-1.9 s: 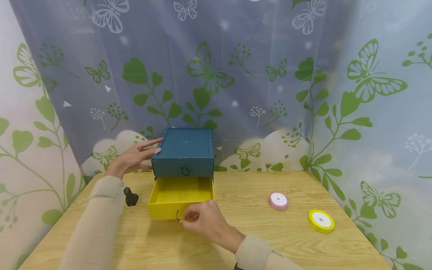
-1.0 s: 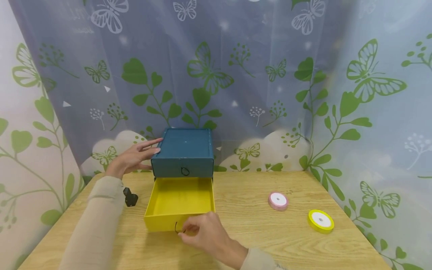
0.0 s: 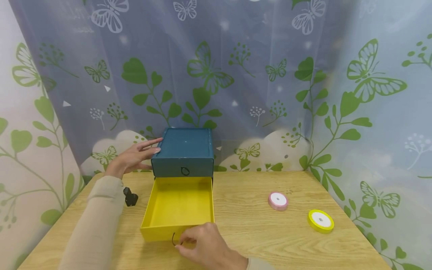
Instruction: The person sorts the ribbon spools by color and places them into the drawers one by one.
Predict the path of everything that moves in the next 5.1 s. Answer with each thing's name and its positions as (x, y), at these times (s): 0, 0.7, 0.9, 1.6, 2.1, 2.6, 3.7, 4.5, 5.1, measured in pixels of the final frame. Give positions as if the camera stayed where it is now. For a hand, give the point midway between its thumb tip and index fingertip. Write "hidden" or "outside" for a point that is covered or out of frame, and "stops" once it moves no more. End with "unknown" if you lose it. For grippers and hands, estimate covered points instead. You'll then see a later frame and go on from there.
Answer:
yellow ribbon spool: (321, 220) (321, 220) (321, 220) (321, 220) (321, 220) (321, 220) (321, 220) (320, 220) (311, 215)
right hand: (180, 239) (180, 241) (179, 240) (203, 214) (236, 196) (279, 191) (309, 207) (307, 212) (300, 209)

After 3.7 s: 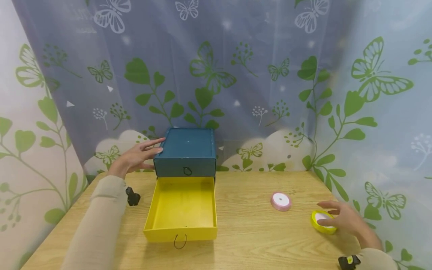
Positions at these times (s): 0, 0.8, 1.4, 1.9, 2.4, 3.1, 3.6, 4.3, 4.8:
yellow ribbon spool: (323, 221) (323, 221) (314, 216) (302, 207) (284, 198) (261, 195) (254, 195) (244, 194) (232, 193)
right hand: (312, 207) (310, 213) (303, 209) (291, 204) (273, 196) (254, 195) (247, 196) (237, 193) (225, 192)

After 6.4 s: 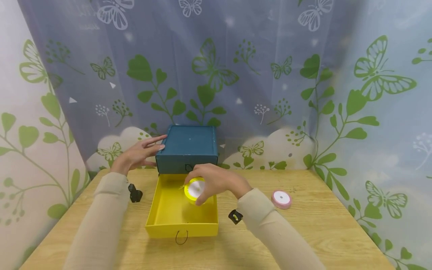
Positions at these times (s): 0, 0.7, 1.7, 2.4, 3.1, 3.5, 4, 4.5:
yellow ribbon spool: (196, 190) (192, 196) (175, 201) (174, 202) (177, 199) (178, 201) (179, 195) (179, 195)
right hand: (192, 193) (187, 197) (171, 203) (170, 203) (173, 200) (169, 198) (170, 198) (181, 218)

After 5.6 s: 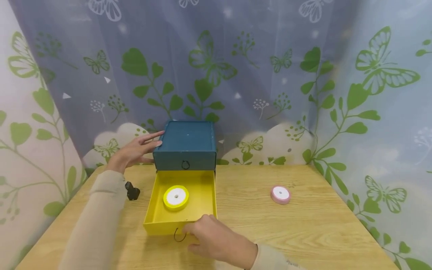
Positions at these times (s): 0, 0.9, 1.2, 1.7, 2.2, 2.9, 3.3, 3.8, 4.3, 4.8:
yellow drawer with black loop handle: (182, 205) (182, 205) (182, 201) (183, 195) (183, 191) (184, 184) (185, 181) stops
right hand: (189, 237) (183, 234) (181, 224) (183, 210) (184, 202) (185, 190) (185, 184) (186, 181) (188, 183) (190, 192)

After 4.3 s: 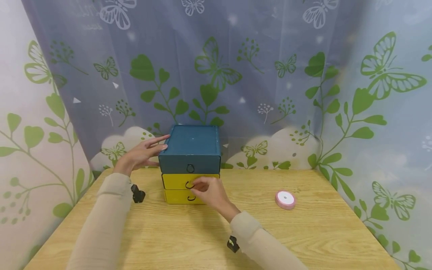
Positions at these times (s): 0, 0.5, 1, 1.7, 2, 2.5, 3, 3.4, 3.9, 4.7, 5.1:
yellow drawer with black loop handle: (190, 197) (190, 197) (190, 197) (190, 197) (190, 199) (190, 202) (189, 205) (189, 207) (188, 209) (189, 212) (189, 213)
right hand: (192, 186) (195, 195) (193, 198) (192, 200) (191, 204) (190, 210) (189, 218) (188, 222) (187, 228) (188, 235) (190, 237)

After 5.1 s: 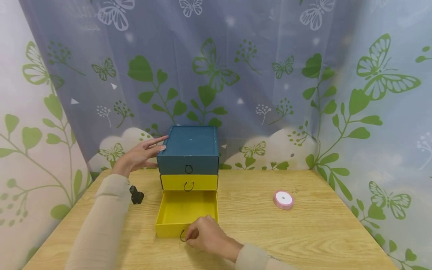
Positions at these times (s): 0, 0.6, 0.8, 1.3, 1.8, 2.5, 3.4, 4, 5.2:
pink ribbon spool: (283, 200) (283, 200) (283, 200) (283, 200) (283, 200) (282, 199) (270, 191) (252, 194) (216, 198)
right hand: (188, 237) (200, 215) (212, 204) (256, 185) (275, 189) (278, 196) (265, 189) (249, 193) (214, 198)

